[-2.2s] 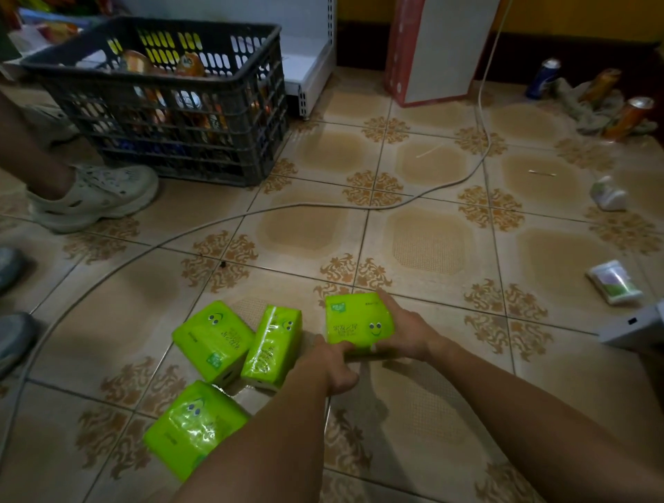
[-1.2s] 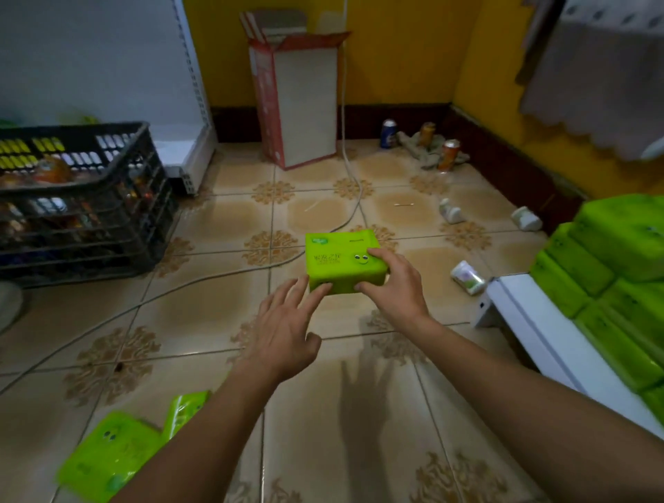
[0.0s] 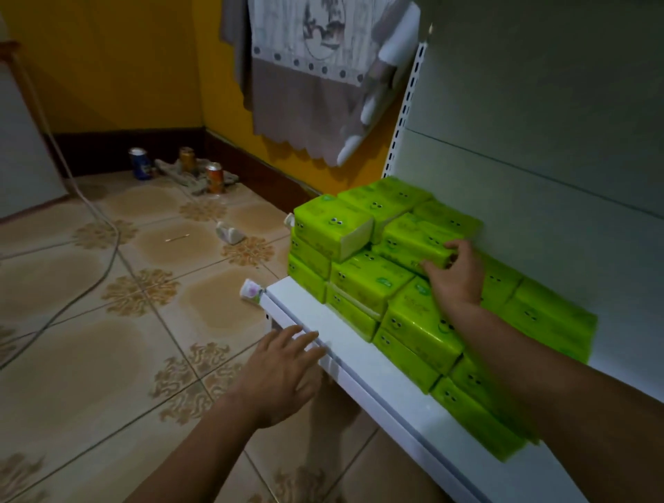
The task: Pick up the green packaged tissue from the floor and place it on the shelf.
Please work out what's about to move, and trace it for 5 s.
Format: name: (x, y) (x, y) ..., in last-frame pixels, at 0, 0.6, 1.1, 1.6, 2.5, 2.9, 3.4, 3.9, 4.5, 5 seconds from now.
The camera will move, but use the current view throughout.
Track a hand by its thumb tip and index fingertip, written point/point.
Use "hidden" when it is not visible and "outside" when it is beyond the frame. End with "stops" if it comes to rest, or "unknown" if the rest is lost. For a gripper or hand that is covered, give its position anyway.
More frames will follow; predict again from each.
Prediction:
green tissue pack: outside outside outside outside outside outside (228, 321) (389, 254) (377, 252) (374, 249)
left hand: (312, 389)/(315, 369) (263, 402)/(269, 374) outside/(14, 478) outside outside outside (205, 370)/(180, 307) (338, 324)/(337, 280) (353, 395)/(358, 353) (335, 403)/(340, 357)
right hand: (420, 262)/(442, 246) (408, 249)/(423, 230) (138, 322)/(138, 292) outside outside outside (219, 375)/(240, 280) (395, 283)/(431, 230) (382, 276)/(416, 241) (385, 266)/(412, 238)

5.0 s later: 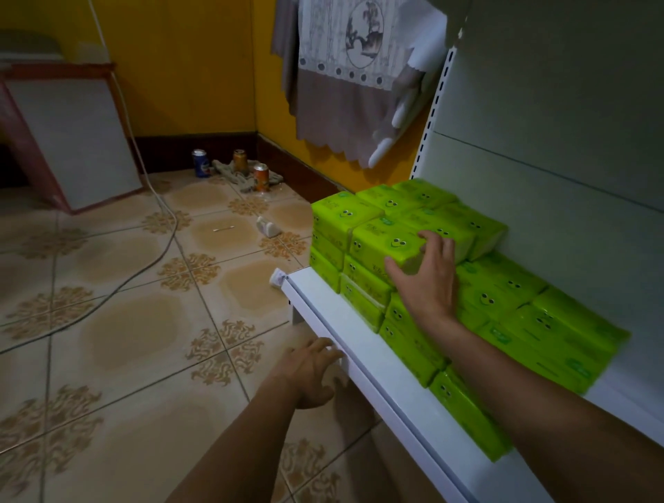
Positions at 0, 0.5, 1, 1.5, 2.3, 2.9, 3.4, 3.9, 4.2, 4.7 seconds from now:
green tissue pack: outside outside outside outside outside (314, 206) (524, 248) (522, 261) stops
left hand: (333, 382)/(344, 343) (31, 447)/(52, 396) outside outside outside (280, 235)/(276, 198) (353, 368)/(358, 344) (366, 386)/(368, 362) (365, 388)/(365, 362) (241, 399)/(251, 360)
right hand: (387, 258)/(416, 234) (172, 322)/(186, 288) outside outside outside (321, 240)/(334, 203) (524, 273)/(548, 254) (526, 299)/(546, 275) (528, 297)/(555, 269) (321, 277)/(320, 239)

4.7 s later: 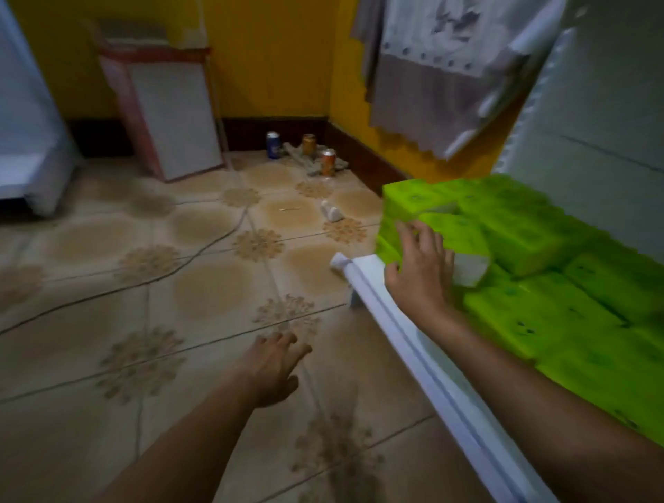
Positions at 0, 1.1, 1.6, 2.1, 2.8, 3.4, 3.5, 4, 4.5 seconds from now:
green tissue pack: (456, 247) (314, 460) (300, 415) (267, 395) (240, 371) (257, 354) (259, 349) (334, 262) (469, 252)
left hand: (304, 367)/(314, 334) (269, 474)/(263, 485) (272, 414)/(269, 385) (232, 443)/(226, 447) (213, 429)/(218, 410) (240, 418)/(243, 402) (239, 413)/(242, 397) (297, 324)/(307, 307) (437, 309)/(448, 263)
right hand: (394, 265)/(396, 227) (337, 439)/(324, 406) (307, 399)/(323, 390) (296, 411)/(272, 361) (245, 405)/(260, 345) (270, 362)/(279, 329) (270, 358)/(279, 324) (344, 279)/(354, 252) (478, 273)/(503, 259)

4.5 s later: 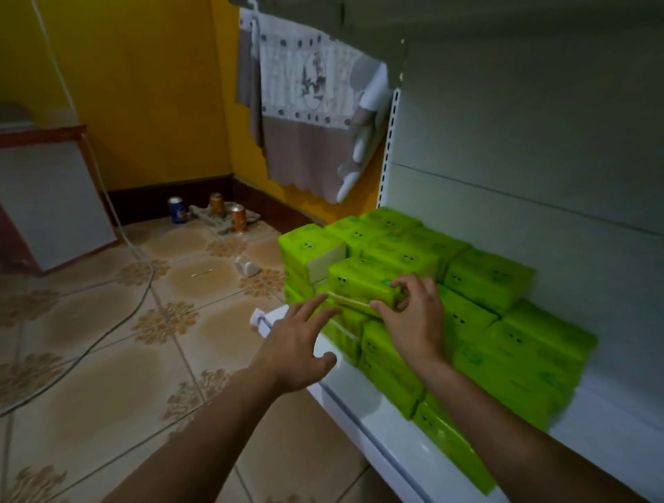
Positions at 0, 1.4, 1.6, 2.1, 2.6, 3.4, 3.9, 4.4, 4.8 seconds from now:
green tissue pack: outside outside outside outside outside (202, 305) (416, 287) (470, 303) (457, 294)
left hand: (332, 355)/(342, 303) outside unknown
right hand: (370, 305)/(388, 287) outside outside outside outside (220, 345)/(225, 295) (430, 332)/(449, 294) (475, 329)/(497, 306) (457, 321)/(482, 296)

